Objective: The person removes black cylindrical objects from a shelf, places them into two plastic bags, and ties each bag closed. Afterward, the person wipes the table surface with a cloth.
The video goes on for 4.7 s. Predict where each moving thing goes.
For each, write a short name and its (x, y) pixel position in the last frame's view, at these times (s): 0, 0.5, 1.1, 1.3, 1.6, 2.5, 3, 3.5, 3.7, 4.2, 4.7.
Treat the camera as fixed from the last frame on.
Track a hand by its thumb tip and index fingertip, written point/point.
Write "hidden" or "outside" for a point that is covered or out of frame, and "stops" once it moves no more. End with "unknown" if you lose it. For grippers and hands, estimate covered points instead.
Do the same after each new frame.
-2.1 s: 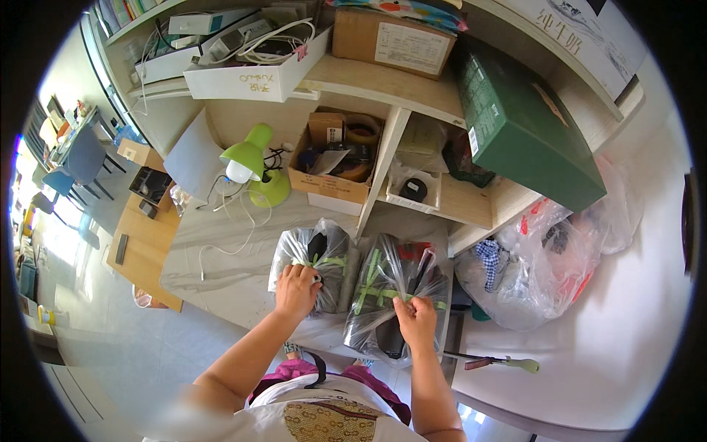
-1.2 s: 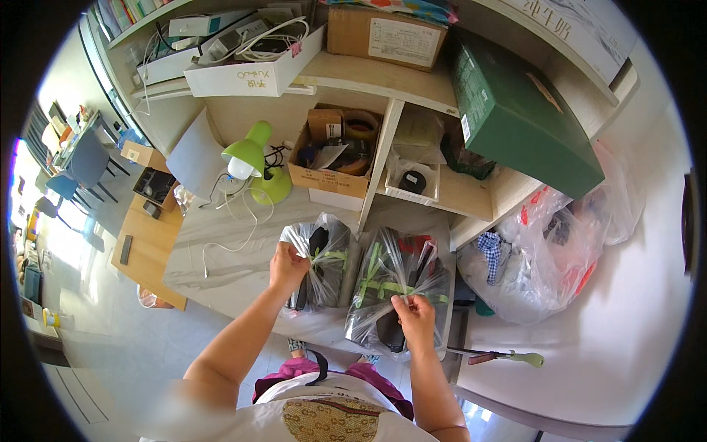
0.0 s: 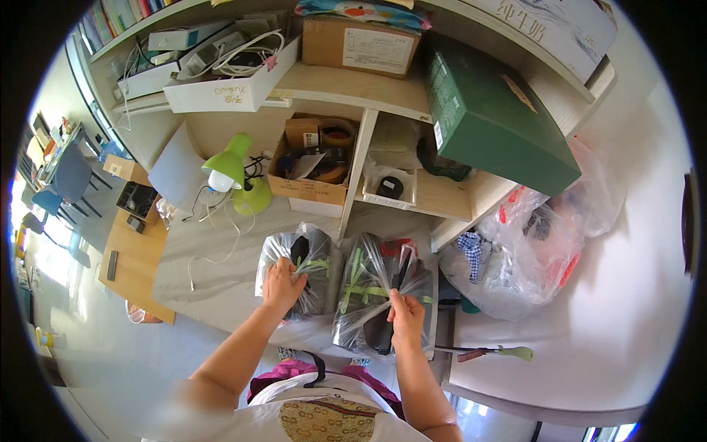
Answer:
larger clear plastic bag of dark items with red print: (382, 295) (377, 307) (364, 334) (361, 340) (329, 332) (295, 312) stops
smaller clear plastic bag of dark items: (298, 271) (294, 273) (294, 273) (300, 263) (274, 247) (240, 245) stops
small white wiping cloth: hidden hidden hidden hidden hidden (394, 313) (388, 274) (371, 258) (419, 211) (383, 193) (350, 258)
left hand: (304, 278)/(290, 268) (340, 318)/(331, 309) (333, 337)/(321, 325) (326, 305)/(325, 289) (302, 275)/(307, 260) (387, 353)/(383, 323) (387, 331)/(372, 308) (389, 340)/(376, 317) (392, 334)/(377, 312) (395, 331)/(380, 307) (387, 328)/(373, 306)
right hand: (395, 292)/(394, 302) (399, 316)/(407, 330) (341, 352)/(352, 361) (304, 352)/(318, 358) (265, 344)/(279, 348) (381, 330)/(384, 316) (393, 290)/(393, 278) (393, 262)/(388, 253) (420, 215)/(418, 205) (387, 193)/(382, 184) (366, 247)/(354, 244)

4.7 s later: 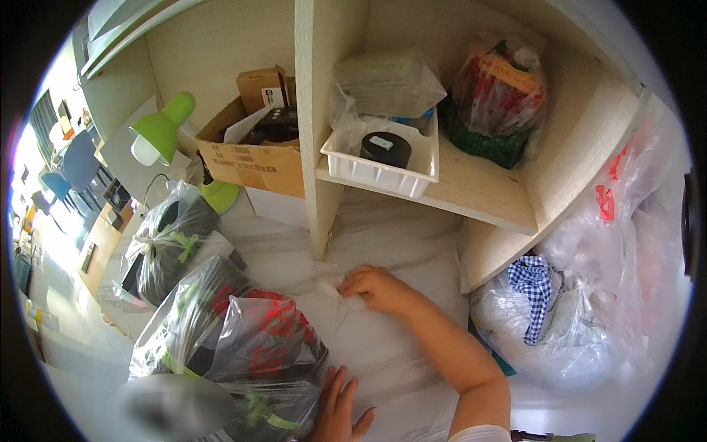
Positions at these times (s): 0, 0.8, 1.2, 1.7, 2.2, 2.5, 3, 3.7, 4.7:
small white wiping cloth: (337, 292) (383, 249) (404, 334) (353, 393) (338, 396) (411, 371) (350, 395) (401, 384) (403, 397)
left hand: (377, 408)/(357, 373) (373, 436)/(359, 411) outside/(343, 424) outside/(331, 440) outside outside outside outside (165, 415)/(164, 416)
right hand: (364, 278)/(345, 270) (392, 286)/(376, 264) (412, 344)/(395, 330) (384, 407)/(366, 389) (344, 429)/(331, 413) (421, 415)/(409, 395) (365, 424)/(356, 408) (399, 415)/(392, 399) (196, 368)/(202, 390)

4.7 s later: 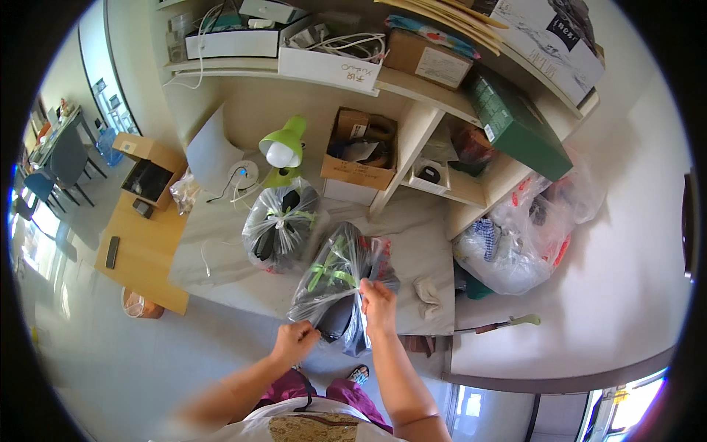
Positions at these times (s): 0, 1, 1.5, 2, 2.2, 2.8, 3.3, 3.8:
larger clear plastic bag of dark items with red print: (344, 287) (347, 297) (369, 289) (399, 258) (397, 256) (392, 276) stops
smaller clear plastic bag of dark items: (283, 225) (283, 225) (283, 225) (283, 225) (283, 225) (290, 224) (290, 227) (333, 243)
left hand: (321, 333)/(314, 338) (307, 285)/(315, 287) (365, 295)/(353, 271) (387, 244)/(377, 240) (385, 247)/(374, 246) (301, 227)/(288, 211) (296, 228)/(280, 226) (355, 239)/(341, 244)
right hand: (363, 278)/(364, 290) (390, 309)/(385, 313) (403, 304)/(400, 298) (428, 269)/(428, 267) (430, 266)/(430, 265) (429, 288)/(436, 288) stops

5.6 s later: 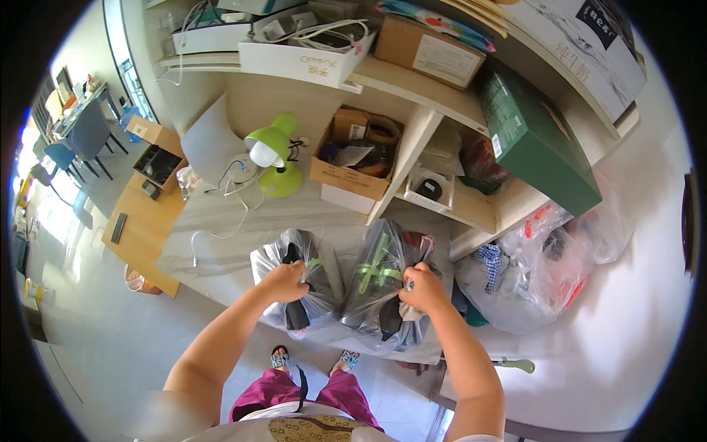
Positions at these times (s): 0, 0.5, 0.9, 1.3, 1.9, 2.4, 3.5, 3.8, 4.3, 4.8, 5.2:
larger clear plastic bag of dark items with red print: (389, 285) (390, 285) (389, 282) (423, 271) (430, 259) (427, 258) (419, 242) (421, 240) stops
smaller clear plastic bag of dark items: (297, 282) (290, 291) (294, 292) (349, 278) (345, 280) (335, 293) (327, 300) (324, 301) (324, 300) (326, 301) (374, 303)
small white wiping cloth: (410, 309) (419, 304) (409, 309) (438, 280) (428, 270) (433, 321) (429, 280) (395, 269) (413, 269) (407, 271) (402, 356)
left hand: (306, 288)/(300, 275) (308, 298)/(292, 302) (311, 282)/(300, 294) (374, 276)/(359, 282) (360, 281)/(348, 285) (344, 297)/(334, 301) (338, 306)/(324, 311) (336, 307)/(320, 312) (336, 305)/(320, 310) (335, 304)/(321, 310) (401, 306)/(388, 308)
right hand: (405, 293)/(409, 283) (407, 291)/(411, 293) (404, 283)/(412, 294) (446, 256)/(452, 267) (433, 244)/(440, 253) (419, 318)/(452, 287) (425, 272)/(446, 242) (385, 256)/(404, 221) (402, 253)/(427, 219) (403, 260)/(427, 231) (413, 327)/(392, 326)

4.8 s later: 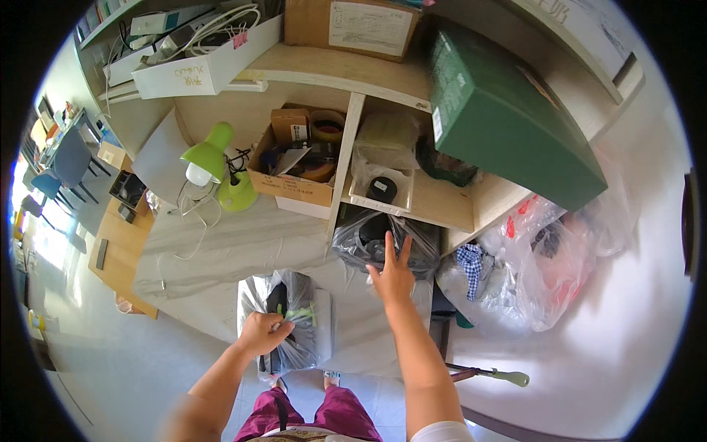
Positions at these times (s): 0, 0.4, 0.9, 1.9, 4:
smaller clear plastic bag of dark items: (283, 322) (338, 320) (382, 314) (376, 311) (379, 316)
small white wiping cloth: (372, 281) (378, 371) (433, 320) (403, 343) (302, 372)
left hand: (290, 326)/(276, 332) (356, 329)/(341, 331) (402, 321)/(396, 317) (348, 297)/(331, 279) (265, 376)/(251, 354)
right hand: (368, 268)/(391, 234) (387, 340)/(366, 339) (436, 285)/(415, 291) (421, 311)/(415, 313) (310, 381)/(306, 375)

